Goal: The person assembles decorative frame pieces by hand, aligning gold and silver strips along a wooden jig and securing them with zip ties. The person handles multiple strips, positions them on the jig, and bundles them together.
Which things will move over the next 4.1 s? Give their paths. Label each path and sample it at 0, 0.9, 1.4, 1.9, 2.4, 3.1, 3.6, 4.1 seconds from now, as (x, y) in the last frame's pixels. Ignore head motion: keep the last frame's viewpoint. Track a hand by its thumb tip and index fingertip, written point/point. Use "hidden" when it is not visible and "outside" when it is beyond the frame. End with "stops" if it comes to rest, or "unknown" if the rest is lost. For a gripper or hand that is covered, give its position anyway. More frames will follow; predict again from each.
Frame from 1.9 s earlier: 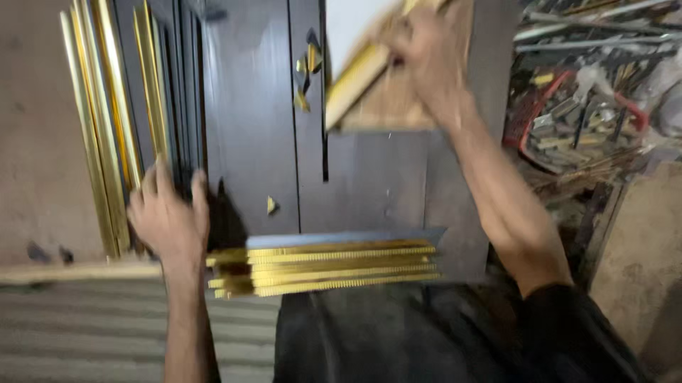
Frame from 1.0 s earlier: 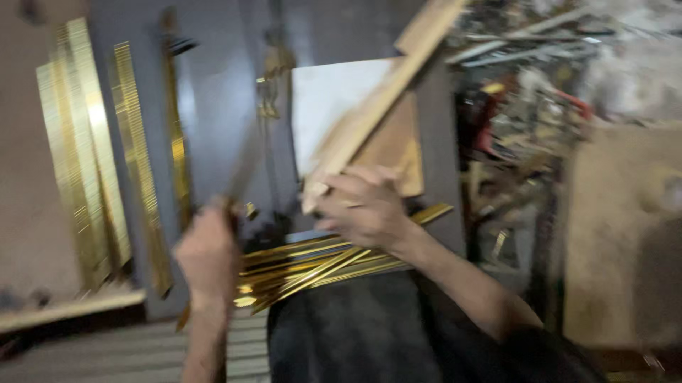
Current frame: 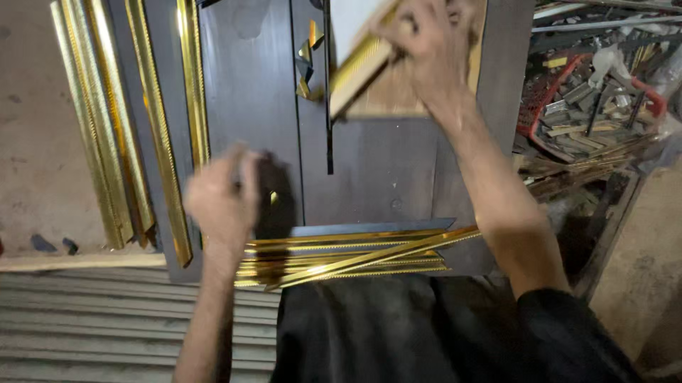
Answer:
wooden mitre jig: (400, 51) (405, 122) (405, 122) (399, 62) (404, 128) stops
gold frame strip: (396, 23) (375, 265) hidden hidden hidden hidden hidden hidden
gold frame strip: (196, 101) (273, 191) (407, 101) (397, 48) (418, 116) hidden hidden hidden
gold frame strip: (160, 128) (160, 128) (160, 128) (160, 128) (193, 114) (395, 113) (411, 104) (423, 98)
gold frame strip: hidden (163, 136) (163, 136) (163, 136) (191, 143) (196, 159) (196, 139) (196, 122)
left hand: (255, 157)/(243, 150) (266, 210)/(254, 202) (315, 190)/(312, 182) (261, 160)/(258, 156) (202, 162)/(192, 167) (316, 192)/(306, 178) (321, 178)/(313, 171) (206, 156)/(191, 163)
right hand: (393, 51)/(373, 40) (348, 243)/(343, 217) (407, 93)/(407, 88) (394, 64)/(370, 55) (382, 151)/(379, 144) (389, 93)/(394, 88) (373, 152)/(352, 140) (399, 144)/(386, 119)

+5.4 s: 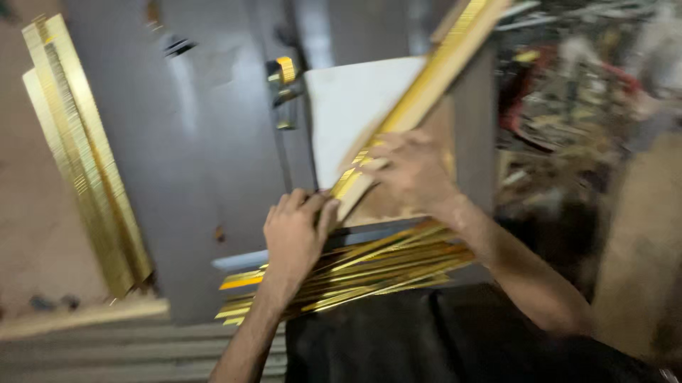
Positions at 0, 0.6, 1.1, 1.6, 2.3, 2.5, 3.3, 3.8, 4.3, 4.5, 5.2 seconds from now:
wooden mitre jig: (380, 140) (377, 142) (384, 146) (384, 146) (370, 70) (382, 116) (384, 144) (384, 144) (368, 72) (371, 99) (382, 141)
gold frame strip: (403, 106) (394, 109) (374, 285) hidden hidden hidden hidden hidden hidden hidden hidden
gold frame strip: hidden hidden (155, 153) (358, 117) (363, 40) (405, 70) (374, 260) (374, 260) (374, 260) (374, 260) hidden
gold frame strip: hidden hidden (183, 157) (182, 164) (182, 164) (183, 160) (347, 201) (403, 109) (358, 44) (397, 56) hidden
gold frame strip: hidden hidden hidden (165, 169) (165, 169) (165, 169) (165, 169) (165, 169) (165, 169) (173, 183) (304, 205)
left hand: (331, 203)/(323, 195) (124, 176)/(89, 173) (165, 186)/(146, 187) (303, 217)/(291, 205) (233, 189)/(226, 185) (200, 202)/(172, 194) (313, 235)/(303, 219) (329, 197)/(320, 202) (237, 190)/(231, 195) (190, 199)/(155, 193) (283, 243)/(275, 228)
right hand: (372, 168)/(354, 163) (375, 161)/(371, 130) (336, 272)/(323, 247) (377, 104)/(369, 92) (354, 85)/(343, 68) (369, 139)/(353, 122) (332, 215)/(333, 201) (394, 128)/(396, 94) (350, 77)/(340, 63) (357, 133)/(342, 120) (331, 270)/(322, 242)

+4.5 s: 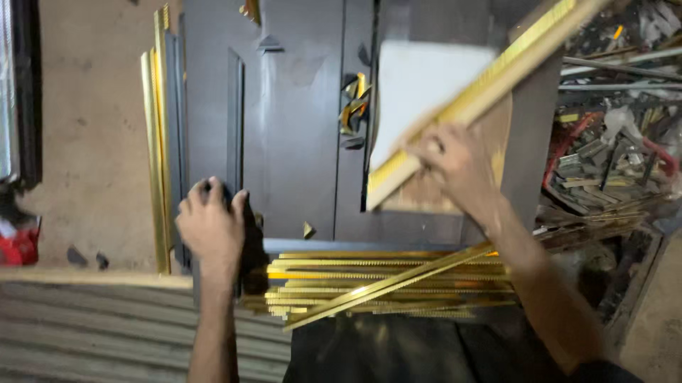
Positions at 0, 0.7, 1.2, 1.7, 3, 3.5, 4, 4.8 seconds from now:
wooden mitre jig: (437, 128) (437, 168) (437, 168) (433, 168) (442, 159) stops
gold frame strip: (235, 170) (359, 214) (458, 148) (463, 138) (490, 114) (486, 133) hidden hidden
left hand: (240, 188)/(210, 177) (321, 247)/(317, 231) (356, 224)/(352, 211) (352, 226)/(350, 207) unknown
right hand: (410, 157)/(399, 142) (363, 282)/(360, 254) (454, 132)/(451, 130) (414, 192)/(396, 178) (416, 172)/(413, 148) (407, 174)/(409, 148) (347, 267)/(346, 256) (470, 116)/(473, 103)

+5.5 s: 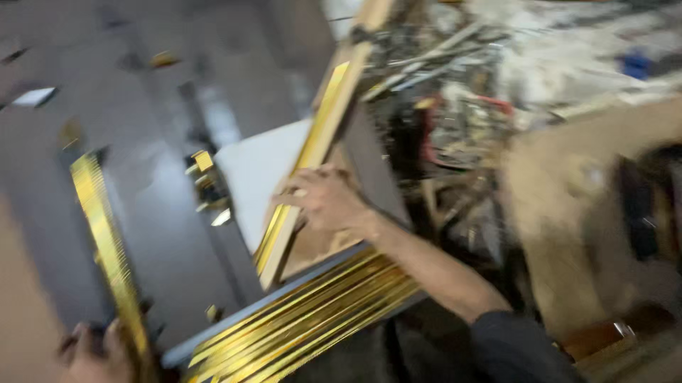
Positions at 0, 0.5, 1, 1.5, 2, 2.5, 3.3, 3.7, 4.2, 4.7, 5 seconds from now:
gold frame strip: (302, 170) (310, 265) hidden hidden hidden hidden hidden hidden hidden hidden hidden
gold frame strip: hidden hidden (280, 184) (305, 167) (304, 163) (320, 297) hidden hidden hidden hidden hidden
gold frame strip: (112, 261) (112, 261) (112, 261) (112, 261) (121, 272) (124, 283) (301, 178) (305, 170) (305, 160) hidden hidden
gold frame strip: hidden hidden hidden hidden hidden hidden (115, 270) (115, 270) (123, 266) (192, 280) (280, 187)
left hand: (106, 293)/(93, 297) (101, 319)/(87, 317) (250, 292)/(238, 285) (255, 277)/(249, 278) (135, 313)/(114, 317) (150, 347)/(126, 348) (251, 287)/(242, 279) (255, 286)/(248, 282) (143, 301)/(124, 306) (194, 337)/(167, 332) (250, 286)/(238, 279)
right hand: (295, 210)/(273, 197) (280, 281)/(269, 284) (280, 199)/(273, 194) (302, 216)/(281, 211) (303, 209)/(286, 199) (290, 322)/(278, 308) (293, 184)/(292, 176) (301, 215)/(274, 211) (298, 206)/(284, 188) (281, 312)/(268, 303) (292, 190)/(275, 188)

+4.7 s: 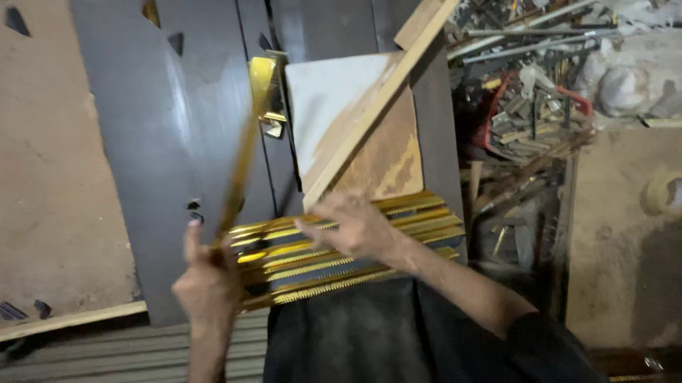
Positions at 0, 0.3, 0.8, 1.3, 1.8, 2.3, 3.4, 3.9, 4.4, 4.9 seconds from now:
wooden mitre jig: (354, 130) (354, 130) (353, 131) (354, 122) (342, 108) stops
bundle of gold frame strips: (346, 250) (346, 250) (346, 250) (346, 250) (349, 244) (365, 259) (526, 302) (414, 258) (463, 204) (525, 292)
gold frame strip: (237, 186) (339, 117) (359, 115) (353, 112) (354, 222) hidden hidden hidden hidden hidden
left hand: (228, 239)/(206, 227) (288, 208)/(278, 198) (293, 203)/(286, 199) (217, 224)/(212, 226) (327, 267)/(304, 204) (305, 277)/(318, 226) (405, 318)/(402, 227) (337, 197)/(364, 189) (387, 244)/(383, 183) (450, 312)/(476, 250)
right hand: (312, 239)/(301, 227) (349, 125)/(333, 119) (358, 153)/(339, 142) (342, 147)/(337, 110) (336, 236)/(338, 236) (380, 265)/(391, 251) (400, 336)/(423, 284) (399, 276)/(394, 226) (399, 236)/(411, 201) (493, 270)/(485, 259)

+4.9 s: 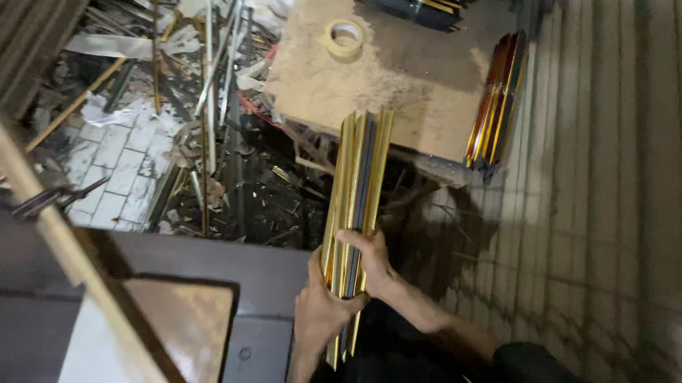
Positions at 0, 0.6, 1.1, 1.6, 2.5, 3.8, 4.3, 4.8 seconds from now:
roll of clear tape: (343, 38) (343, 38) (343, 38) (343, 38) (327, 43) (374, 93) (390, 118) (402, 137)
bundle of gold frame strips: (354, 229) (394, 116) (399, 115) (394, 109) (396, 89) stops
left hand: (364, 295)/(320, 243) (403, 172)/(363, 140) (390, 160)/(357, 138) (396, 160)/(364, 132) (349, 127)/(325, 113) (371, 115)/(366, 98) (357, 105)/(349, 100) (390, 97)/(372, 102)
right hand: (340, 235)/(337, 229) (387, 128)/(406, 118) (395, 135)/(428, 124) (387, 141)/(419, 133) (328, 64)/(327, 53) (381, 128)/(369, 93) (428, 127)/(444, 123) (413, 126)/(417, 133)

